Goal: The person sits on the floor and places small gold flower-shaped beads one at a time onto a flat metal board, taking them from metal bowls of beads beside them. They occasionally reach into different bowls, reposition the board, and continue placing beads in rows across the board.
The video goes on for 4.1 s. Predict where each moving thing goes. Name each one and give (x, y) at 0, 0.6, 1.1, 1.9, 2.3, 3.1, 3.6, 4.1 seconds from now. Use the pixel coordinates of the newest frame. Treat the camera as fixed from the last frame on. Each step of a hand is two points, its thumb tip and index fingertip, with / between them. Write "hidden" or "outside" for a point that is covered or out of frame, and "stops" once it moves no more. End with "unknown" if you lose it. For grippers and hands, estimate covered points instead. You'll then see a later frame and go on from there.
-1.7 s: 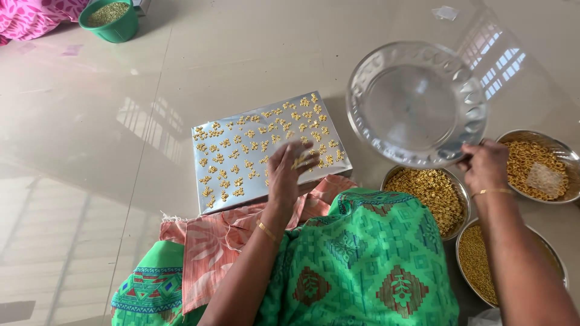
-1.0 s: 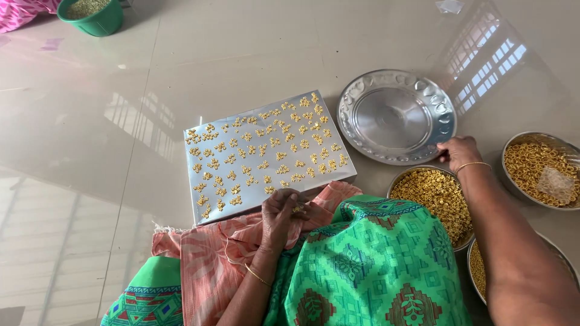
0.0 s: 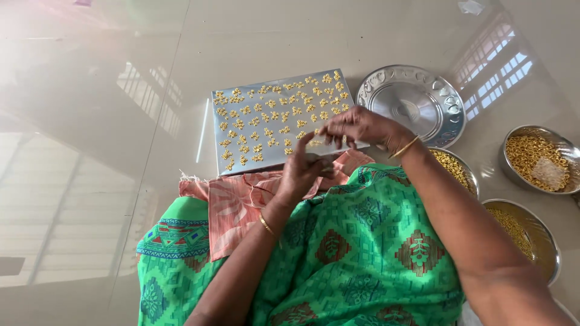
steel bowl of gold flower beads: (449, 172) (449, 172) (449, 172) (449, 172) (449, 172) (449, 172) (441, 171) (488, 193)
steel bowl of fine gold beads: (515, 240) (515, 240) (515, 240) (515, 240) (498, 235) (511, 233) outside outside
small clear plastic pouch: (317, 139) (386, 107) (382, 127) hidden hidden hidden hidden hidden
left hand: (327, 164)/(314, 136) (309, 194)/(309, 171) (309, 196)/(311, 172) (310, 201)/(314, 171) (311, 197)/(316, 170) (303, 194)/(306, 186) stops
right hand: (328, 142)/(322, 140) (391, 96)/(394, 95) (385, 130)/(379, 125) (438, 117)/(439, 115) (502, 221)/(505, 216) (529, 223)/(541, 213) (460, 186)/(466, 185) (518, 209)/(519, 205)

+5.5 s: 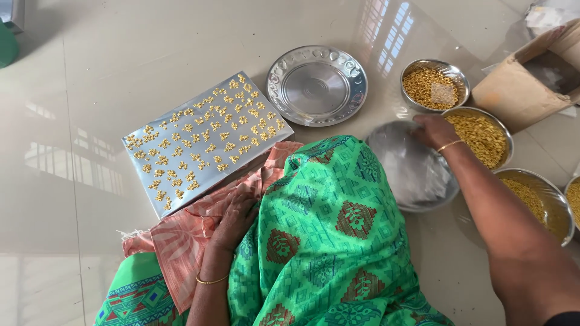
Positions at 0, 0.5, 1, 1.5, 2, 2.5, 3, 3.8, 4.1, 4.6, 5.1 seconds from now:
steel bowl of empty plastic pouches: (412, 167) (384, 134) (388, 144) stops
small clear plastic pouch: hidden hidden (368, 97) (379, 98) (293, 114) (231, 194) (216, 187) (222, 205) (230, 208) (219, 194) (212, 198)
left hand: (258, 210)/(257, 201) (259, 209)/(257, 201) (261, 209)/(260, 200) (261, 209)/(261, 197) (235, 214)/(237, 206) (216, 202)/(222, 204) (205, 199)/(211, 206) (223, 205)/(216, 215) (215, 213)/(216, 202) (215, 208)/(217, 200) (208, 212)/(210, 206)
right hand: (412, 134)/(414, 122) (401, 104)/(403, 85) (368, 106)/(366, 92) (376, 91)/(375, 85) (297, 111)/(296, 111) (229, 173)/(230, 175) (226, 174)/(224, 167) (223, 200)/(220, 195) (235, 197)/(232, 194) (223, 170)/(213, 171) (214, 191)/(214, 194)

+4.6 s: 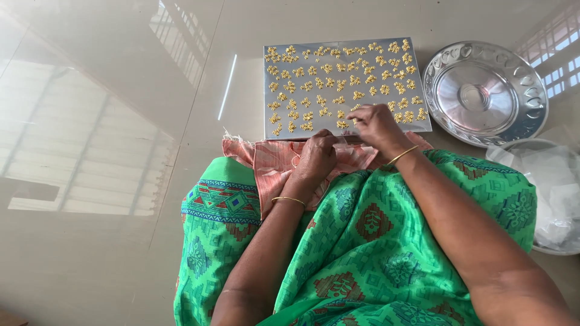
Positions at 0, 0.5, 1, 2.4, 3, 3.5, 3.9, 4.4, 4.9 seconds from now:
pink leaf-patterned cloth: (288, 165) (288, 165) (288, 165) (318, 154) (344, 153) (383, 208) (370, 217) stops
left hand: (331, 150)/(336, 144) (327, 149)/(330, 146) (325, 147)/(333, 143) (267, 181)/(272, 172) (208, 240)/(211, 227) (228, 280)/(231, 269) (256, 202)/(238, 181) (309, 132)/(312, 131) (323, 141)/(323, 136)
right hand: (357, 120)/(347, 116) (338, 134)/(335, 137) (334, 138)/(335, 134) (391, 161)/(388, 152) (467, 135)/(459, 130) outside (484, 136)/(475, 132) (390, 141)/(389, 137) (350, 133)/(339, 125)

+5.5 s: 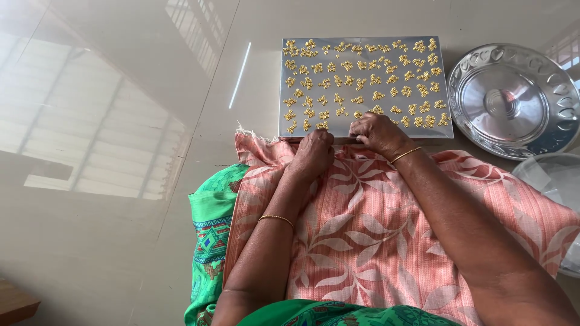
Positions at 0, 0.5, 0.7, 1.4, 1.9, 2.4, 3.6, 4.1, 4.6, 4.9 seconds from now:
small clear plastic pouch: hidden hidden hidden hidden hidden (341, 136) (343, 143) (495, 100) (475, 132) (477, 129)
left hand: (328, 150)/(327, 148) (330, 148)/(327, 147) (330, 148)/(326, 147) (326, 149)/(330, 144) (328, 144)/(334, 137) (341, 150)/(335, 139) (335, 138)/(336, 132) (335, 139)/(331, 134) stops
right hand: (358, 140)/(351, 135) (356, 139)/(352, 137) (359, 139)/(353, 137) (356, 142)/(355, 138) (359, 138)/(356, 136) (345, 129)/(342, 125) (344, 142)/(337, 129) (485, 107)/(486, 100) (473, 126)/(470, 127) (541, 125)/(543, 114)

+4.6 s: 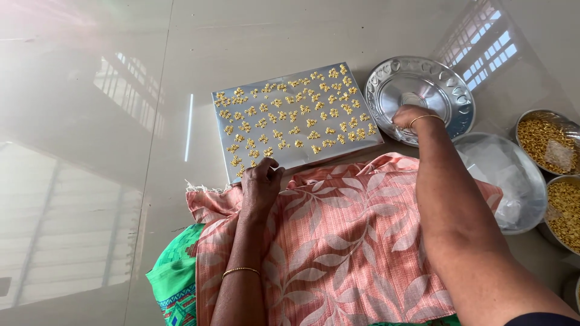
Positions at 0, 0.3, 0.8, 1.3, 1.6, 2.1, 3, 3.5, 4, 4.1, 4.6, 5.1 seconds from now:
small clear plastic pouch: hidden hidden (451, 154) (396, 107) (301, 161) (286, 168) (283, 167) (285, 168) (285, 169) (285, 169) (288, 158) (288, 166)
left hand: (282, 169)/(276, 166) (279, 170)/(273, 166) (280, 170)/(276, 168) (291, 171)/(291, 173) (289, 168)/(291, 164) (281, 167)/(281, 163) (275, 161)/(268, 152) (302, 175)/(279, 160) (293, 172)/(283, 167) (293, 172)/(282, 168) (292, 177)/(285, 168) (292, 172)/(283, 161)
right hand: (398, 123)/(396, 124) (446, 111)/(445, 102) (448, 157)/(449, 147) (406, 104)/(404, 106) (307, 152)/(309, 153) (293, 158)/(296, 160) (288, 165)/(289, 170) (287, 157)/(303, 168) (289, 154)/(305, 160) (289, 154)/(305, 160) (291, 158)/(300, 165) (290, 155)/(300, 165)

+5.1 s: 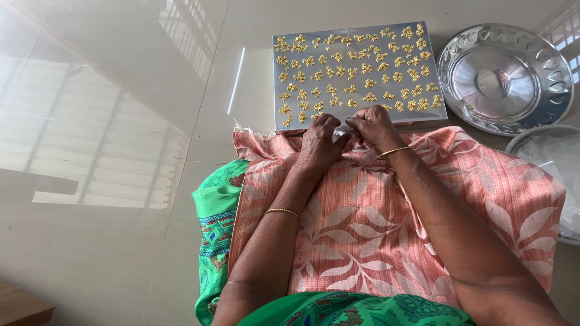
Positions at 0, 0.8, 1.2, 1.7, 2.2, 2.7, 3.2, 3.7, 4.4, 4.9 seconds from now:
left hand: (346, 138)/(339, 124) (334, 139)/(335, 130) (335, 137)/(337, 131) (330, 143)/(338, 132) (343, 145)/(340, 139) (334, 136)/(337, 128) (337, 138)/(339, 127) (339, 138)/(336, 131) stops
right hand: (347, 121)/(354, 132) (354, 106)/(356, 126) (346, 119)/(340, 129) (342, 136)/(344, 134) (385, 110)/(380, 104) (366, 118)/(357, 122) (357, 122)/(361, 119) (359, 122)/(361, 120) (360, 127)/(356, 125) (365, 127)/(360, 126)

